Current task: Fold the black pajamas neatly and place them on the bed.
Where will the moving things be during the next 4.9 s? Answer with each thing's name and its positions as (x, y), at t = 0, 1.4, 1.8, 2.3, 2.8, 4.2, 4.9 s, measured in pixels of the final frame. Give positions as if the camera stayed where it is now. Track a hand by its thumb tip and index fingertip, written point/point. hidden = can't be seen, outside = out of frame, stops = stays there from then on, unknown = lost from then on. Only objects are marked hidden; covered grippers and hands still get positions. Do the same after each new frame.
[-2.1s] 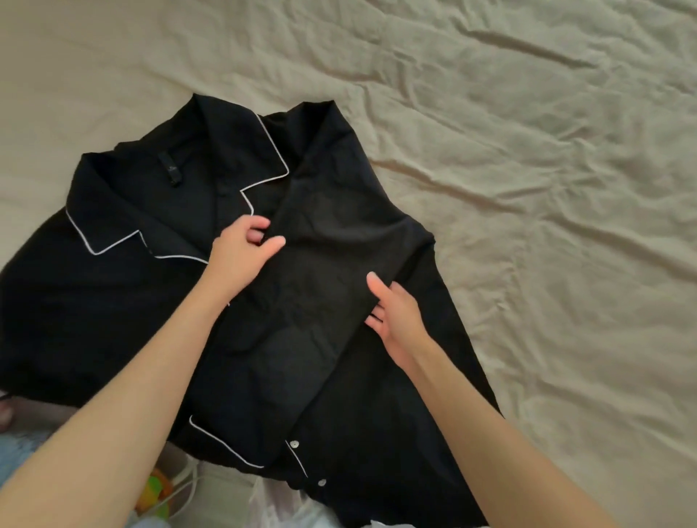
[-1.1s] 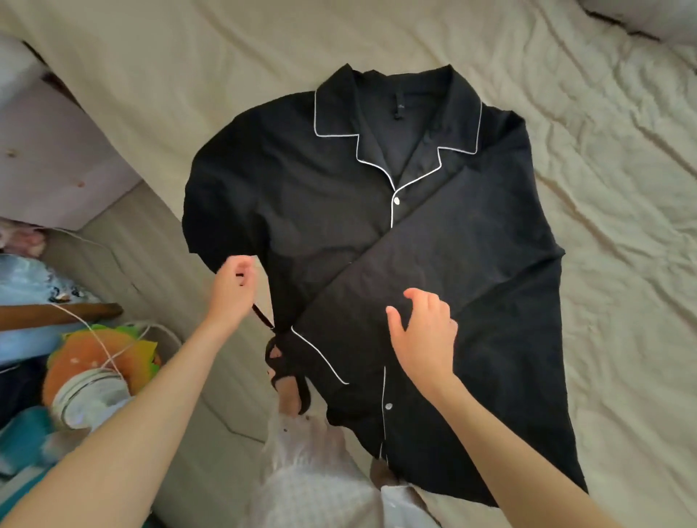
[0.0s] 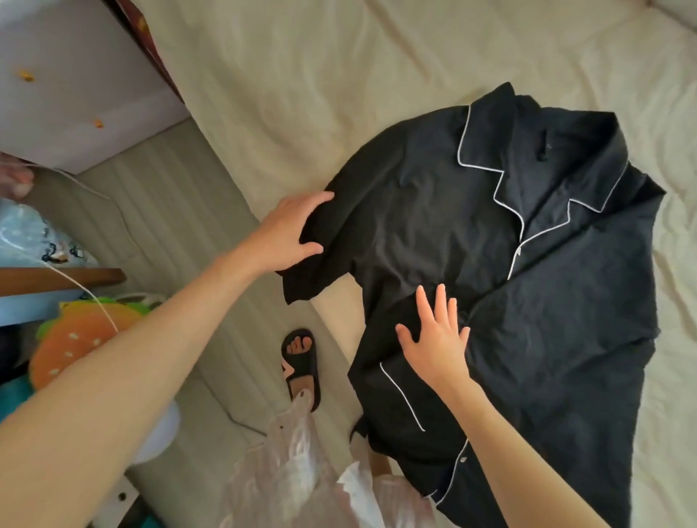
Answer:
black pajama shirt with white piping: (495, 299) (542, 359) (515, 341) (538, 358) (514, 344) (510, 304) (506, 335)
left hand: (323, 246)/(327, 191) (520, 364)/(512, 311) (484, 431)/(448, 388) (509, 456)/(501, 447) (455, 424)/(446, 404) (363, 293)/(357, 293) (554, 432)/(550, 431)
right hand: (401, 322)/(422, 283) (593, 408)/(572, 395) (546, 430)/(530, 412) (558, 429)/(578, 457) (625, 383)/(637, 360) (465, 193)/(468, 196) (597, 393)/(596, 396)

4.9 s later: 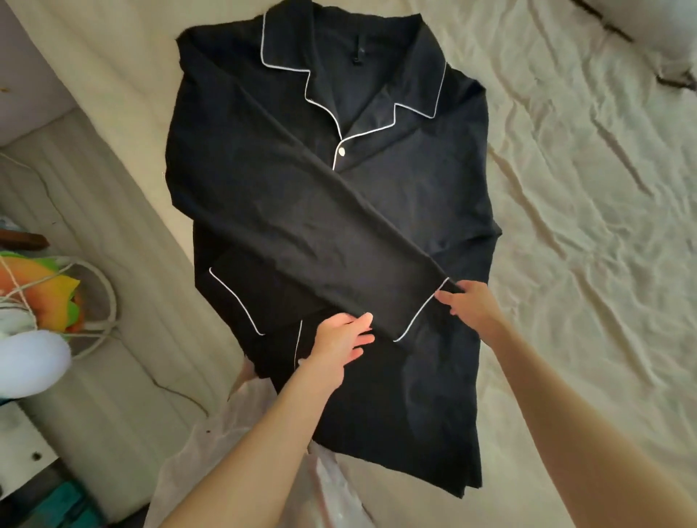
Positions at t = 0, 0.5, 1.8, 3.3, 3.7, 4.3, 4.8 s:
black pajama shirt with white piping: (335, 234) (341, 243) (333, 254) (351, 309) (357, 311) (365, 305) (360, 313)
left hand: (369, 316)/(370, 319) (365, 359)/(366, 349) (200, 397)/(201, 386) (167, 516)/(164, 499) (165, 520)/(160, 499) (200, 525)/(199, 505) (164, 523)/(162, 501)
right hand: (437, 292)/(441, 299) (450, 327)/(464, 301) (339, 382)/(358, 348) (488, 484)/(478, 471) (510, 480)/(500, 460) (494, 469)/(490, 486) (493, 473)/(483, 476)

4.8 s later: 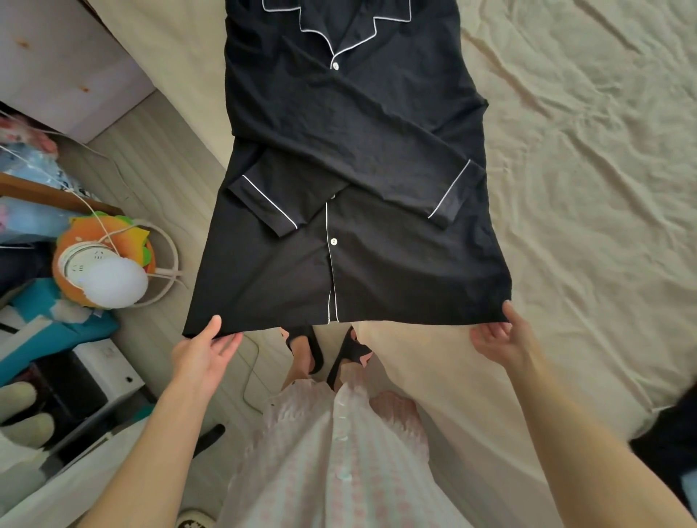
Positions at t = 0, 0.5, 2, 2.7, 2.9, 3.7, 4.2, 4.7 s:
black pajama shirt with white piping: (354, 152) (351, 152) (336, 44) (335, 36) (335, 36) (421, 21) (427, 48) (425, 41)
left hand: (222, 320)/(220, 316) (211, 305)/(217, 304) (221, 113)/(232, 136) (209, 105)/(228, 126) (221, 111)/(233, 123) (423, 107)/(430, 77) (361, 148)/(376, 134) (365, 123)/(380, 105)
right hand: (496, 301)/(487, 306) (498, 295)/(492, 296) (475, 109)/(458, 138) (488, 99)/(509, 105) (391, 111)/(397, 88) (493, 53)/(479, 69) (489, 122)/(488, 128) (481, 120)/(478, 118)

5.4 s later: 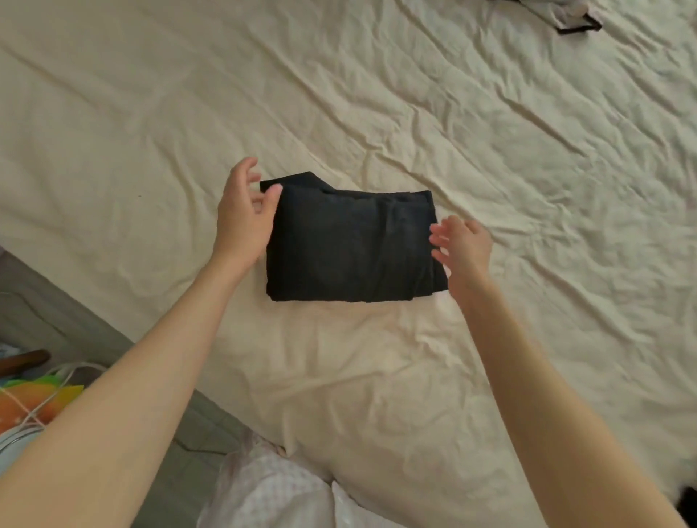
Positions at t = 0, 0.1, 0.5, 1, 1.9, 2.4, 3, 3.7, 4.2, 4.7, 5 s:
black pajama shirt with white piping: (351, 242) (349, 237) (347, 237) (352, 237) (389, 357) outside outside outside outside outside outside
left hand: (276, 182)/(257, 155) (283, 190)/(270, 156) (319, 242)/(314, 207) (279, 221)/(255, 213) (288, 332)/(280, 298) outside outside outside outside outside outside
right hand: (449, 222)/(437, 225) (421, 214)/(419, 208) (355, 243)/(368, 209) (426, 214)/(434, 233) (484, 376)/(473, 353) outside outside outside outside outside outside

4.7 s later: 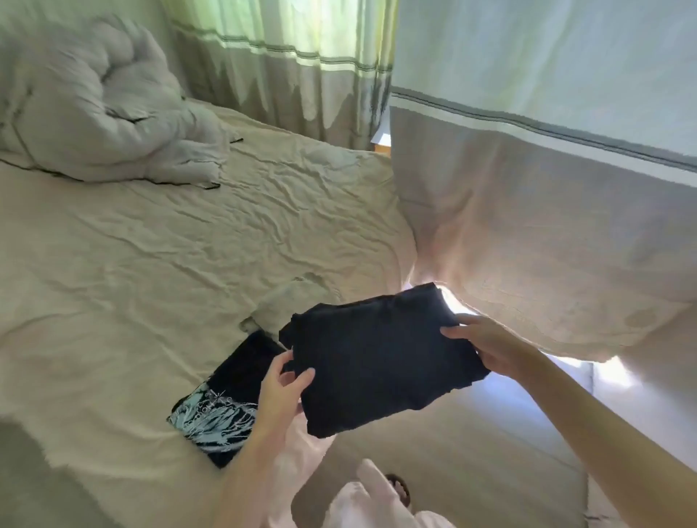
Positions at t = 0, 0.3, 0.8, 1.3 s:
black pajama shirt with white piping: (379, 359) (277, 366) (230, 388) (231, 384)
left hand: (312, 372)/(302, 353) (210, 411)/(192, 398) (175, 445)/(164, 435) (241, 402)/(212, 376)
right hand: (440, 332)/(434, 326) (322, 317)/(315, 315) (260, 340)/(260, 343) (261, 327)/(264, 328)

